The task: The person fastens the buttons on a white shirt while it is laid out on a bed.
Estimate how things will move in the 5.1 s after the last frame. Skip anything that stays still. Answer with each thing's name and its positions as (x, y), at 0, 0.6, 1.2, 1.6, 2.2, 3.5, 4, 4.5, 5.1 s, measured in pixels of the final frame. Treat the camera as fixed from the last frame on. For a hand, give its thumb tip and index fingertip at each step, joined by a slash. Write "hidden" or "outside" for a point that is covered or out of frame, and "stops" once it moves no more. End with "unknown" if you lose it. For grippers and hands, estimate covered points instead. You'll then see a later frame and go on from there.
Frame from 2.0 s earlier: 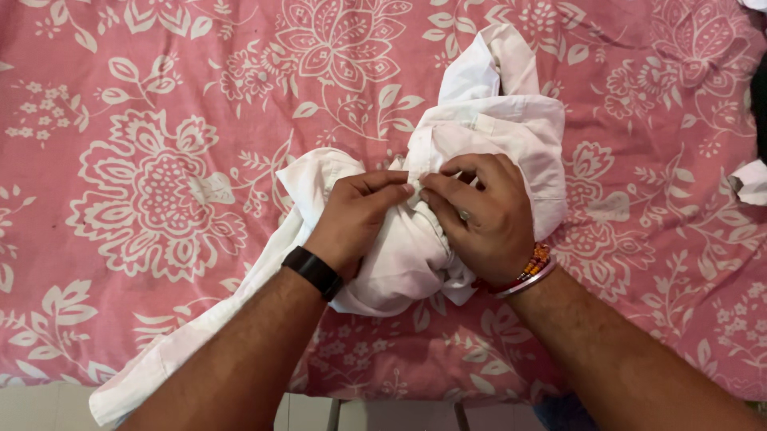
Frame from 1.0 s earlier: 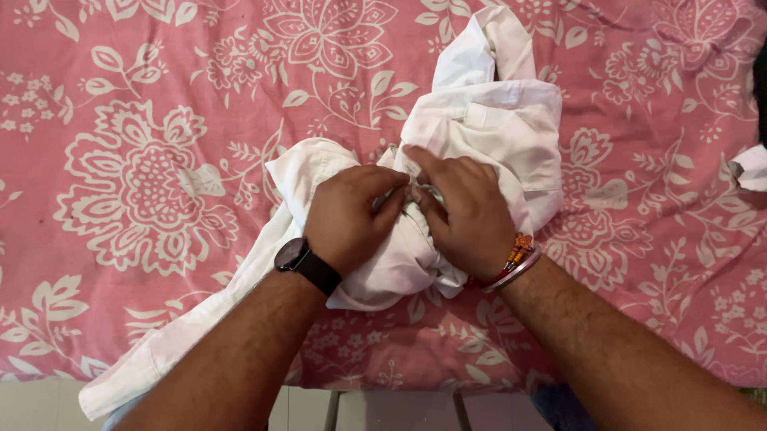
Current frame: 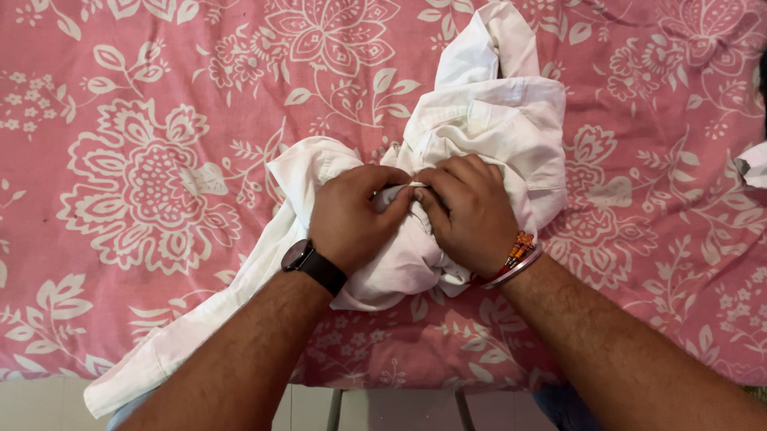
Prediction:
white long-sleeved shirt: (413, 218) (414, 219) (409, 194) (451, 183) (411, 201) (422, 217) (418, 220) (414, 217) (419, 224)
left hand: (411, 193)/(405, 181) (410, 195)/(405, 185) (343, 136)/(345, 136) (450, 198)/(443, 175) (405, 156)/(413, 171) (419, 187)/(421, 166) (414, 190)/(421, 173) (410, 189)/(412, 168) (414, 197)/(416, 179)
right hand: (417, 195)/(418, 183) (420, 193)/(422, 182) (483, 142)/(484, 133) (506, 129)/(510, 116) (428, 188)/(429, 175) (431, 187)/(434, 140) (424, 195)/(421, 179) (419, 193)/(418, 183) (422, 199)/(420, 185)

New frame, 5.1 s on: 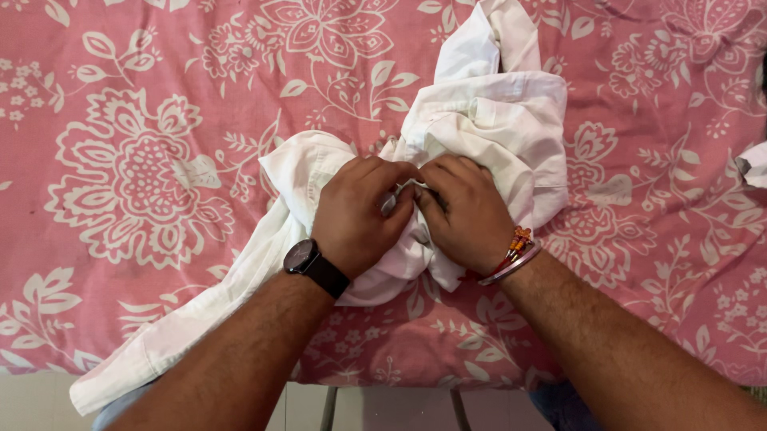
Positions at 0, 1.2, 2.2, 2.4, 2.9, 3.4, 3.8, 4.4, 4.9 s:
white long-sleeved shirt: (415, 220) (412, 220) (416, 218) (412, 210) (415, 176) (396, 153) (401, 182) (423, 218) (412, 206)
left hand: (410, 193)/(413, 175) (409, 189)/(408, 180) (411, 193)/(406, 185) (406, 176)/(402, 172) (366, 128)/(372, 141) (207, 70)/(222, 92) (387, 266)/(412, 268) (401, 205)/(406, 150) (312, 132)/(314, 119)
right hand: (418, 195)/(417, 180) (418, 188)/(421, 182) (419, 186)/(422, 175) (418, 183)/(420, 173) (489, 144)/(482, 135) (689, 141)/(681, 128) (677, 157)/(660, 145) (520, 154)/(547, 95) (591, 116)/(590, 119)

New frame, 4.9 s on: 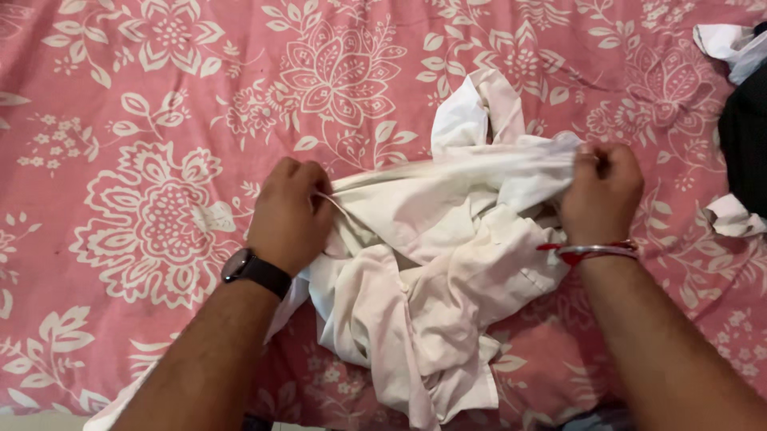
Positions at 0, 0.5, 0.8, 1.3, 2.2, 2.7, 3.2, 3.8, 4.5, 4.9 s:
white long-sleeved shirt: (425, 257) (402, 242) (385, 220) (361, 164) (365, 140) (306, 275) (345, 259) (357, 289) (414, 236) (415, 230)
left hand: (324, 202)/(325, 190) (314, 154)/(294, 172) (286, 149)/(269, 112) outside outside unknown
right hand: (576, 154)/(575, 156) (589, 138)/(581, 148) (629, 105)/(625, 113) outside outside (547, 58)/(538, 64) unknown

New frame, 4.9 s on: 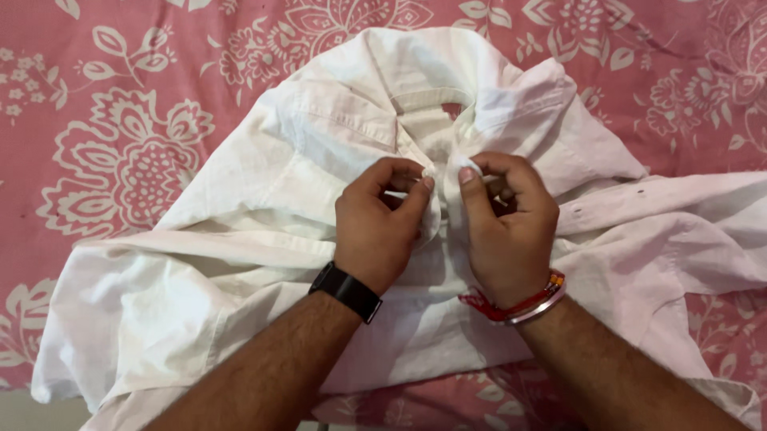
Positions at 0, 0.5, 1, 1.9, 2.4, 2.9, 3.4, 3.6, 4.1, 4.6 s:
left hand: (433, 180)/(429, 177) (423, 178)/(425, 177) (419, 181)/(427, 186) (419, 177)/(425, 190) (427, 183)/(434, 193) (431, 189)/(433, 191) (425, 195)/(423, 197) (424, 195)/(423, 197) (426, 197)/(427, 201) (422, 200)/(421, 198)
right hand: (460, 174)/(463, 168) (439, 185)/(441, 168) (438, 190)/(442, 172) (438, 194)/(438, 174) (437, 196)/(443, 177) (437, 194)/(444, 180) (434, 204)/(440, 200) stops

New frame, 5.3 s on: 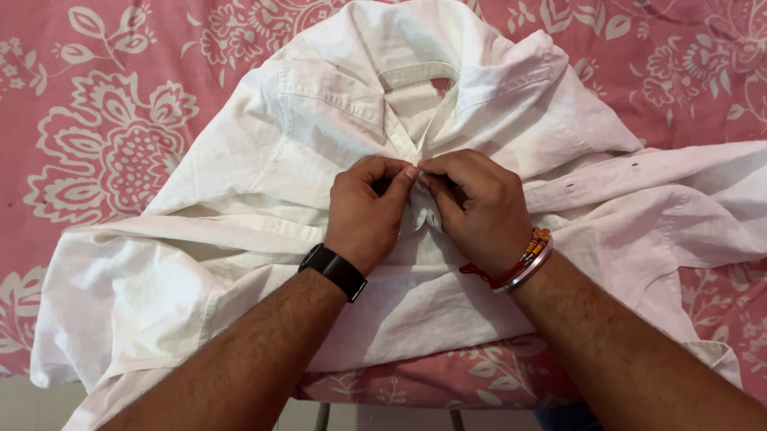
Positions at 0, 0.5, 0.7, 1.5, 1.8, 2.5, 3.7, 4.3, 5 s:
white long-sleeved shirt: (416, 237) (420, 238) (418, 238) (426, 235) (425, 236) (428, 230) (391, 240) (371, 252) (387, 187)
left hand: (413, 169)/(413, 174) (416, 165)/(414, 169) (415, 162)/(416, 167) (414, 170)/(408, 124) (423, 187)/(419, 181) (410, 182)/(415, 167) (378, 124)/(334, 106) outside outside
right hand: (425, 177)/(426, 165) (429, 166)/(426, 163) (432, 167)/(431, 159) (449, 164)/(454, 152) (444, 172)/(446, 158) (461, 156)/(460, 145) (458, 135)/(446, 110) (545, 129)/(559, 106) outside

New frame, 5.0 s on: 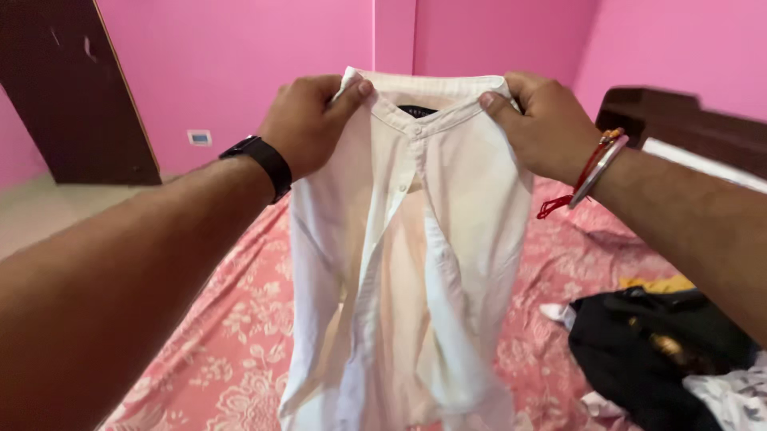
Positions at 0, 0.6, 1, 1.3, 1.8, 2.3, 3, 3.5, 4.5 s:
white long-sleeved shirt: (407, 269) (415, 269) (412, 272) (349, 335) (342, 399) outside outside outside outside
left hand: (367, 90)/(347, 118) (334, 103)/(310, 90) (310, 94)/(279, 108) (203, 173)/(151, 170) (162, 230)/(119, 243) (255, 258)/(215, 263) outside outside outside
right hand: (484, 99)/(500, 112) (500, 122)/(528, 91) (527, 99)/(531, 116) (451, 164)/(464, 169) (414, 210)/(429, 216) (460, 246)/(504, 245) (474, 423)/(488, 363) outside outside

